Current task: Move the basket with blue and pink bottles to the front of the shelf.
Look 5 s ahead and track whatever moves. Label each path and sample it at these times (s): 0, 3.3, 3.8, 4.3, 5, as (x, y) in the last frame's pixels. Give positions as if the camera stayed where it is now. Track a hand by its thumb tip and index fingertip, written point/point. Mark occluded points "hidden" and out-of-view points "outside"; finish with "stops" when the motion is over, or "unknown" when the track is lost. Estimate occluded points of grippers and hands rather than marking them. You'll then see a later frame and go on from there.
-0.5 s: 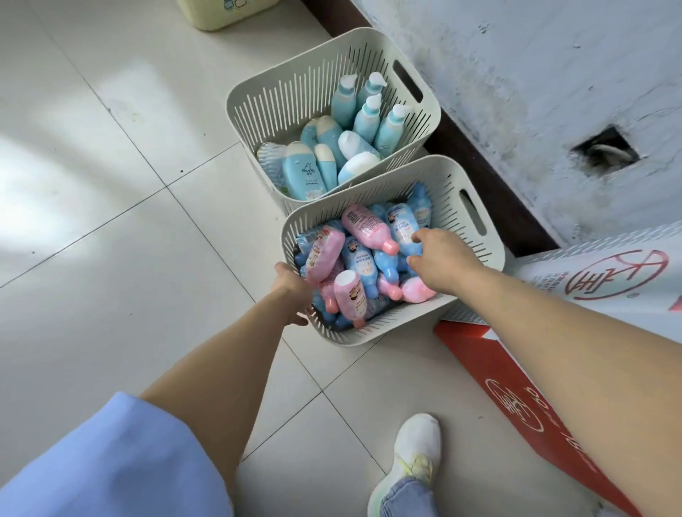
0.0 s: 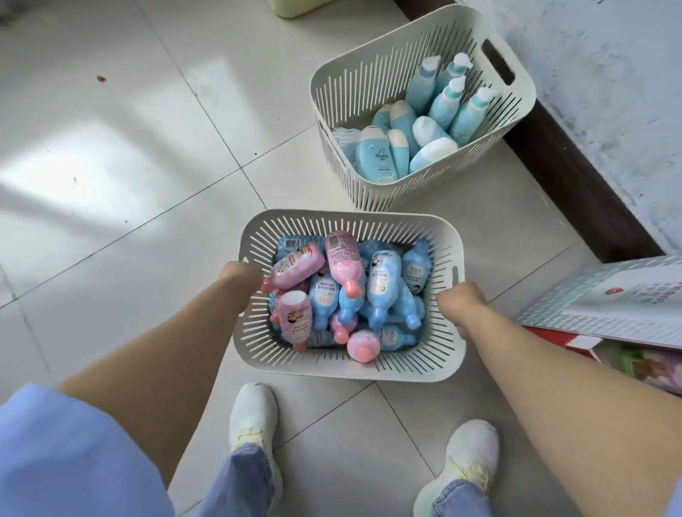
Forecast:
white slotted basket of pink and blue bottles: (350, 295) hidden hidden hidden outside

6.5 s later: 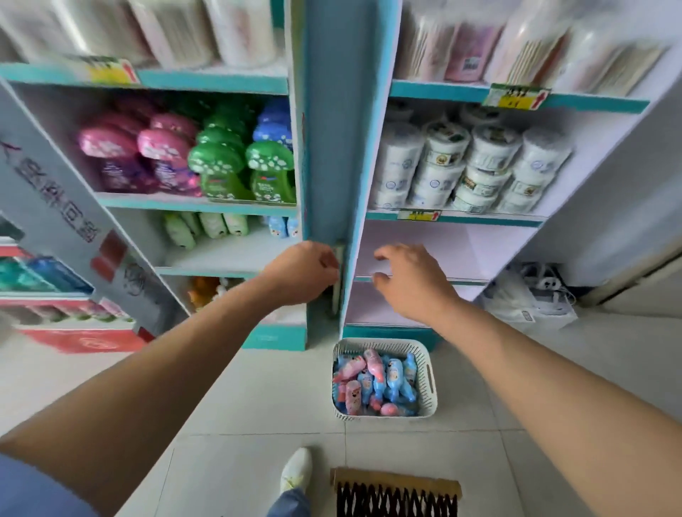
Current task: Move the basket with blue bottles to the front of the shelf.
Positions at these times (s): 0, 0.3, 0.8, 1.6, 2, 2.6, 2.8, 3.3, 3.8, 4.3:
left hand: (334, 267)/(338, 268) (229, 425)/(240, 414) outside outside outside outside outside outside outside outside
right hand: (373, 268)/(374, 250) (281, 379)/(283, 346) outside outside outside outside outside outside outside outside

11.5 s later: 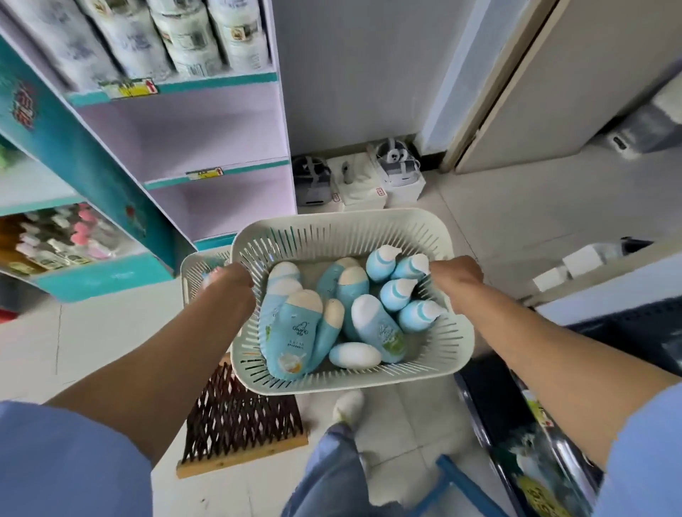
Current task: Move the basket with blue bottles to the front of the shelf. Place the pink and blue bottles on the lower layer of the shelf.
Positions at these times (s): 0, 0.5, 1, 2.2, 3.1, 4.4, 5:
white slotted basket of light blue bottles: (352, 302) (351, 247) (340, 243) (337, 253) stops
right hand: (433, 266)/(438, 276) (412, 214)/(418, 226) (381, 222)/(386, 229) (333, 211)/(335, 207) (277, 125)/(274, 123) (216, 234)/(218, 231) (233, 261)/(235, 258)

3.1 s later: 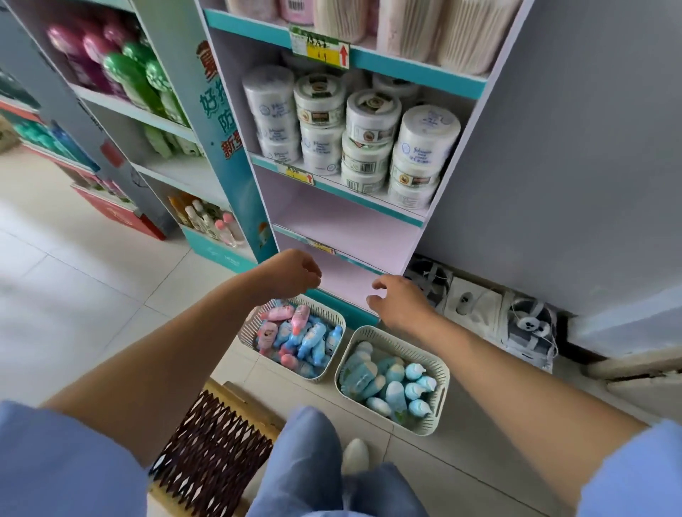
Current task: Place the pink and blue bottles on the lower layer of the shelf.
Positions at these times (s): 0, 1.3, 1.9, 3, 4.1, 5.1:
pink bottle with cartoon label: (299, 319) (299, 319) (299, 319) (299, 319) (322, 315) (331, 299)
blue bottle with cartoon label: (312, 338) (312, 338) (312, 338) (312, 338) (315, 334) (309, 318)
left hand: (316, 276)/(320, 277) (285, 281)/(287, 283) (271, 306)/(275, 308) (289, 308)/(290, 309) (303, 322)/(310, 325) (298, 324)/(306, 312)
right hand: (369, 293)/(374, 281) (297, 293)/(302, 290) (295, 322)/(300, 319) (307, 323)/(303, 325) (317, 328)/(327, 311) (323, 301)/(342, 295)

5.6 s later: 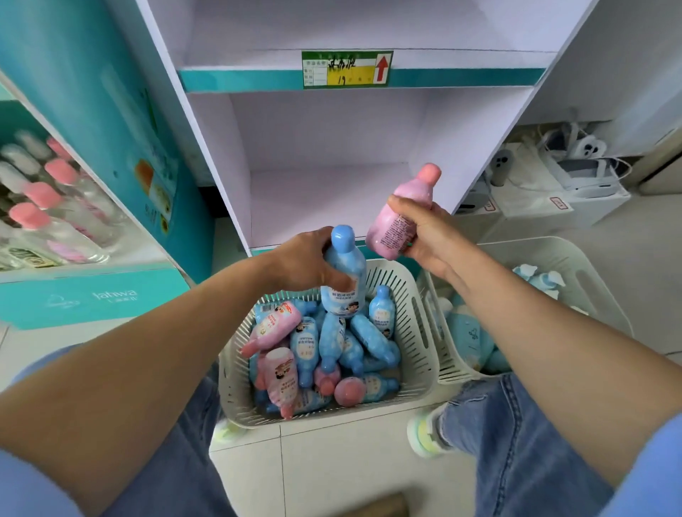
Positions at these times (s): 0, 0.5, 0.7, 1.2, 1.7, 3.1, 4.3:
pink bottle with cartoon label: (403, 213) (401, 209) (400, 217) (399, 185) (395, 153) (380, 142) (380, 142)
blue bottle with cartoon label: (343, 273) (353, 260) (350, 262) (363, 212) (360, 150) (293, 160) (254, 152)
left hand: (355, 284)/(350, 252) (364, 274)/(364, 241) (361, 275)/(358, 243) (376, 225)/(361, 199) (375, 169)/(354, 150) (299, 188)/(297, 183) (300, 211)/(310, 210)
right hand: (385, 201)/(391, 199) (396, 175)/(385, 184) (399, 191)/(387, 201) (385, 186)/(399, 170) (385, 155)/(395, 142) (290, 189)/(295, 171) (316, 203)/(307, 199)

